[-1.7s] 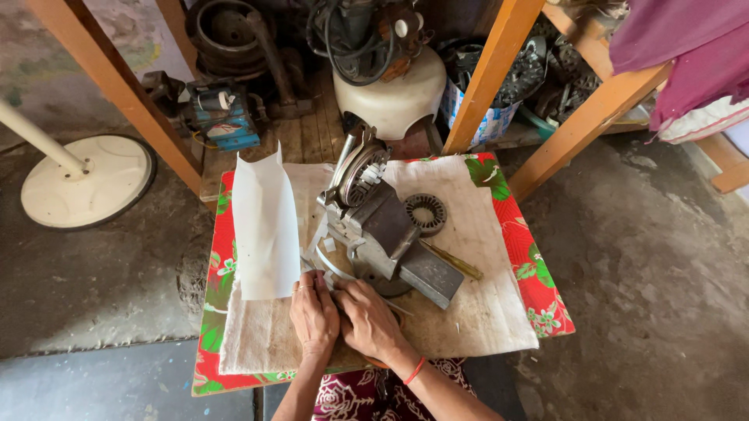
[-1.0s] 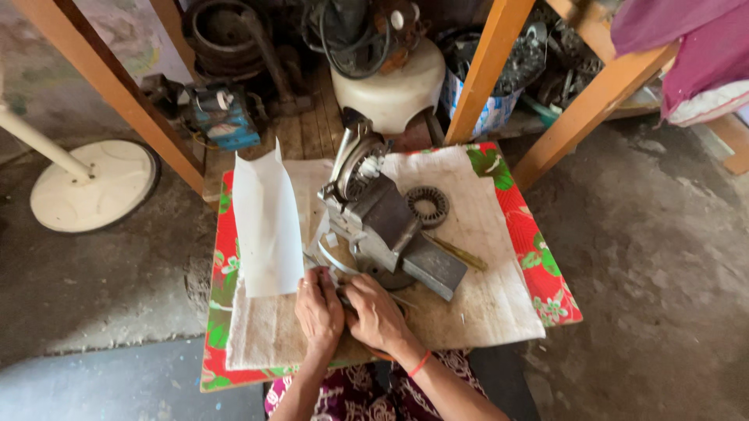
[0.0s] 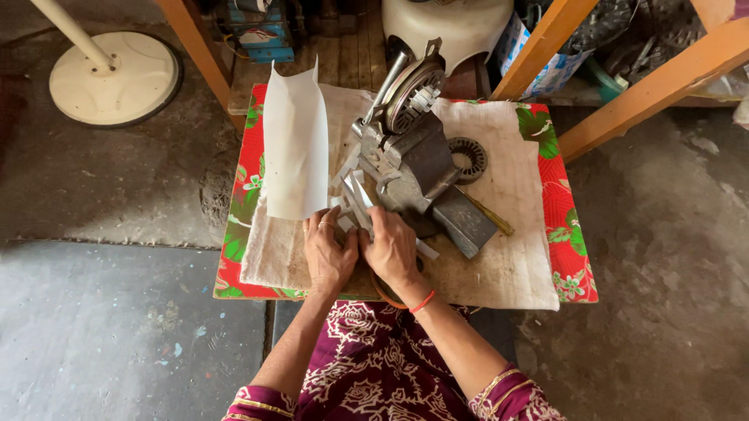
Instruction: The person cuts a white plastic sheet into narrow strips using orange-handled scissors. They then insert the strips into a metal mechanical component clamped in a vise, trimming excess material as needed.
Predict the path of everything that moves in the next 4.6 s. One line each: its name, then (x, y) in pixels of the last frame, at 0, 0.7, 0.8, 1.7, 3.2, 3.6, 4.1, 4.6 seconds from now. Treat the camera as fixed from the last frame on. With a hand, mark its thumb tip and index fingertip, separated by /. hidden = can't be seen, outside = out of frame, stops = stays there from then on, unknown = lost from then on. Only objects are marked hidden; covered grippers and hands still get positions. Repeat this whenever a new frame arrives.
long white plastic strip: (364, 199) (364, 199) (364, 199) (378, 208) (417, 167) (413, 168) (415, 176) (421, 189)
left hand: (349, 231)/(334, 206) (356, 233)/(354, 230) (359, 235)/(354, 233) (340, 213)/(337, 202) (356, 214)/(359, 208) (363, 215)/(365, 209) (358, 214)/(360, 208) (365, 226)/(363, 210)
right hand: (363, 230)/(369, 213) (361, 242)/(363, 222) (364, 244)/(363, 228) (386, 231)/(387, 227) (378, 211)/(385, 206) (378, 209)/(375, 199) (385, 225)/(393, 206) (381, 214)/(379, 211)

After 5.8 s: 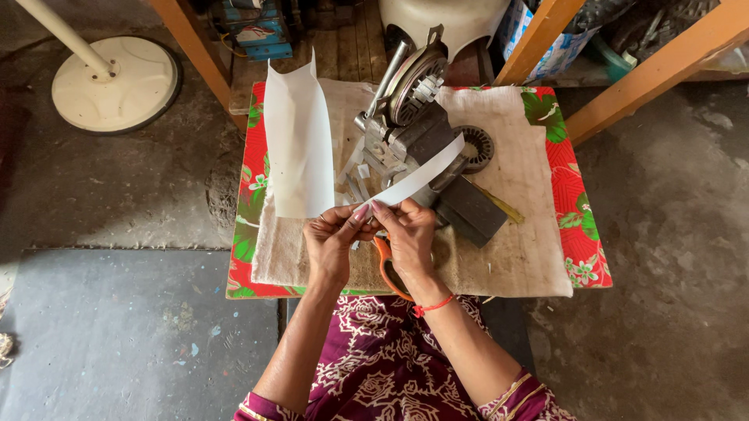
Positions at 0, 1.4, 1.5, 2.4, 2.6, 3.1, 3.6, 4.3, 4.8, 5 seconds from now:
orange-handled scissors: (383, 246) (408, 261) (403, 256) (379, 234) stops
long white plastic strip: (419, 178) (395, 158) (398, 158) (397, 154) (396, 155) (396, 154) (396, 155) (400, 162) (410, 166) (404, 181)
left hand: (360, 212)/(363, 208) (336, 196)/(337, 197) (336, 197)/(337, 199) (339, 198)/(340, 199) (339, 198)/(340, 199) stops
right hand: (376, 207)/(372, 206) (433, 298)/(422, 264) (417, 279)/(406, 261) (394, 252)/(380, 239) (394, 251)/(380, 241) (392, 252)/(378, 243) (394, 251)/(379, 242) (394, 249)/(383, 248) (394, 248)/(386, 248) (386, 249)/(382, 246)

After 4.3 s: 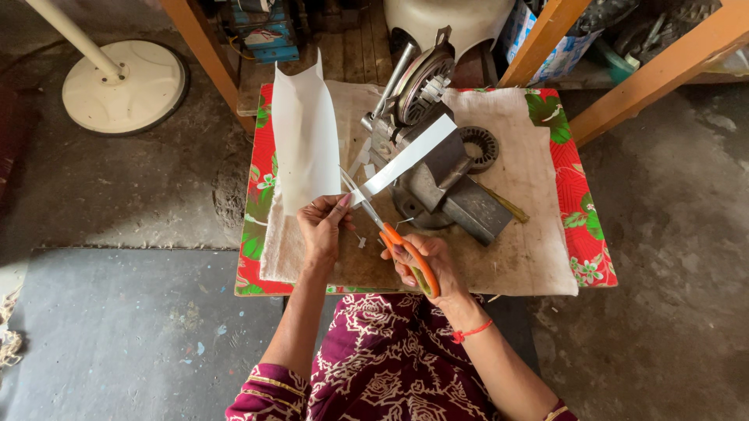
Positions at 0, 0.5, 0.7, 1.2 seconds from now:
long white plastic strip: (405, 160) (415, 164) (409, 179) (409, 179)
right hand: (400, 246)/(389, 245) (399, 245)/(391, 245) (392, 246)/(388, 244) (403, 248)/(398, 219)

